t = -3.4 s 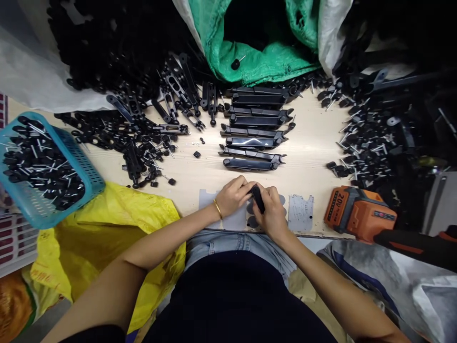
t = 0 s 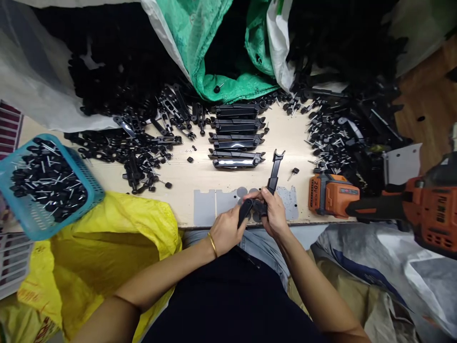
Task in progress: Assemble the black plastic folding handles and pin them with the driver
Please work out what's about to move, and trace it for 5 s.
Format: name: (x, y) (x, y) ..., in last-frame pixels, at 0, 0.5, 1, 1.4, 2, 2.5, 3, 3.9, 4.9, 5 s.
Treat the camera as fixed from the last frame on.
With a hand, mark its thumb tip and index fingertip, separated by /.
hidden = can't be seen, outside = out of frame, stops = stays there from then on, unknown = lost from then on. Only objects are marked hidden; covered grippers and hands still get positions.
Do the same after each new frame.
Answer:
black folding handle body: (244, 212) (246, 214) (245, 209) (247, 205) (233, 197) (229, 182) (221, 182) (222, 182) (235, 181) (235, 181)
black forked handle arm: (273, 177) (268, 177) (273, 174) (275, 174) (273, 193) (263, 179) (256, 181) (267, 175) (282, 190) (282, 190)
small black knob: hidden hidden hidden hidden hidden hidden (167, 154) (195, 177) hidden hidden
left hand: (246, 218)/(245, 211) (244, 222)/(242, 216) (240, 219)/(241, 211) (239, 214)/(241, 207) (232, 200)/(234, 193) (224, 178)/(228, 172) (168, 157)/(171, 152) (198, 179)/(197, 177) (213, 177)/(215, 173) (214, 178)/(215, 173)
right hand: (261, 187)/(256, 195) (257, 187)/(251, 199) (261, 183)/(249, 197) (262, 181)/(253, 193) (295, 185)/(285, 189) (294, 141)/(294, 140) (261, 169)/(265, 165) (246, 179)/(245, 180) (258, 195)/(255, 179) (259, 194)/(255, 179)

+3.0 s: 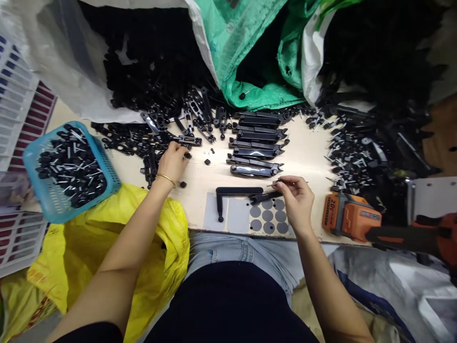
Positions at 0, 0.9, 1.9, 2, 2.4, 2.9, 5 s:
orange and black cordless driver: (400, 235) (400, 235) (400, 235) (400, 235) (400, 235) (400, 235) (358, 104)
black folding handle body: (239, 191) (240, 190) (252, 190) (251, 190) (250, 192) (249, 219) (255, 175)
black forked handle arm: (275, 194) (288, 190) (300, 206) (299, 206) (297, 203) (291, 227) hidden
small black knob: (187, 155) (214, 182) hidden hidden hidden hidden hidden
left hand: (187, 159)/(191, 153) (217, 184)/(215, 182) (230, 184)/(231, 179) (230, 184)/(231, 180) (227, 187)/(230, 182) (242, 216)/(261, 198) (290, 135)/(276, 113)
right hand: (283, 183)/(287, 179) (265, 191)/(263, 192) (272, 208)/(273, 191) (273, 207)/(273, 192) (277, 204)/(271, 191) (267, 230)/(265, 214) (324, 127)/(317, 129)

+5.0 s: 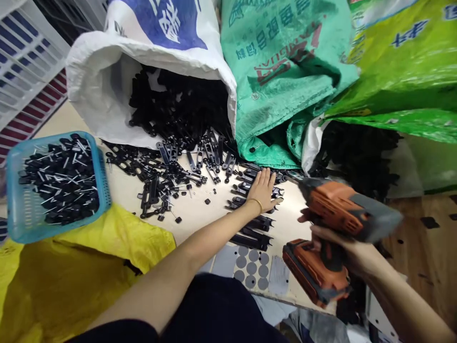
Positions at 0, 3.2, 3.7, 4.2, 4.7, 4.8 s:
orange and black cordless driver: (337, 233) hidden (341, 213) (345, 229) (331, 236) (342, 254)

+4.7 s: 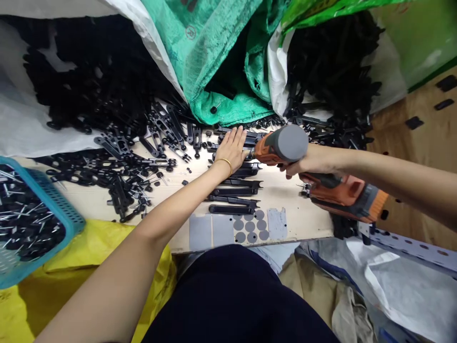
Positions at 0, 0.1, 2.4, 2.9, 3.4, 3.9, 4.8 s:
orange and black cordless driver: (311, 170) (324, 185) (339, 272) (411, 268) (404, 259) (407, 252) (407, 252)
black folding handle body: (231, 210) (231, 210) (230, 202) (226, 209) (229, 206) (229, 206) (245, 271)
left hand: (247, 151)/(245, 131) (247, 154)/(243, 133) (246, 213)/(248, 196) (248, 211)/(250, 209) (249, 212)/(252, 208) (249, 213)/(253, 208) (265, 290)/(261, 274)
right hand: (290, 176)/(285, 171) (294, 184)/(289, 180) (311, 249)/(303, 231) (350, 239)/(350, 230) (357, 260)/(361, 240) (282, 218)/(277, 201) (278, 262)/(269, 253)

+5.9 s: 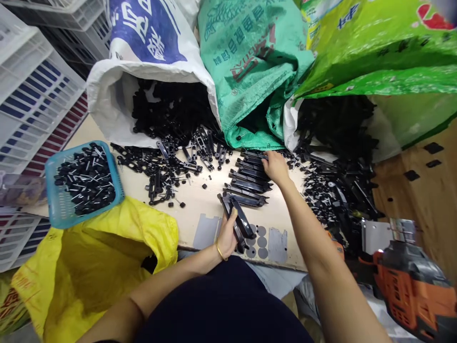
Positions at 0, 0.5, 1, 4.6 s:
black folding handle body: (239, 219) (209, 204) (215, 201) hidden
bunch of black folded handles: (252, 177) (243, 192) (244, 196) hidden
left hand: (236, 208)/(236, 207) (215, 194)/(212, 191) (223, 191)/(221, 188) (194, 128)/(198, 122)
right hand: (263, 161)/(263, 160) (260, 182)/(265, 178) (261, 185)/(263, 180) (248, 129)/(251, 114)

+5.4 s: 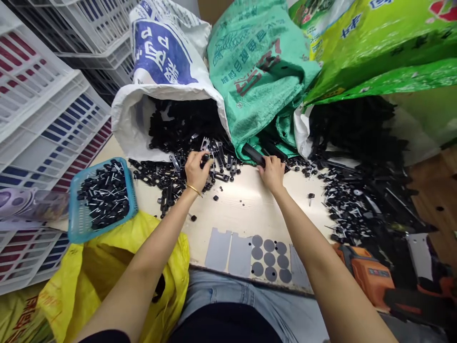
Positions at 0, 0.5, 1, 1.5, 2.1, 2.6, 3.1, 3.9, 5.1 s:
black folding handle body: (255, 155) (266, 201) (272, 226) (267, 233) (265, 232) (264, 233) (266, 232) (268, 232) (254, 223)
short black plastic link: (204, 160) (239, 211) (241, 219) (239, 226) (252, 231) (251, 228) (255, 225) (261, 226) (239, 214)
left hand: (210, 159)/(209, 154) (243, 217)/(241, 201) (238, 224)/(241, 216) (237, 221)/(251, 219) (257, 233)/(258, 218) (255, 229)/(257, 220) (257, 225)/(262, 217) (263, 227)/(269, 218) (238, 220)/(239, 199)
right hand: (259, 165)/(262, 157) (267, 209)/(269, 205) (266, 230)/(277, 228) (264, 238)/(268, 224) (263, 237)/(264, 221) (263, 237)/(263, 221) (265, 237)/(265, 219) (266, 239)/(268, 217) (281, 236)/(284, 226)

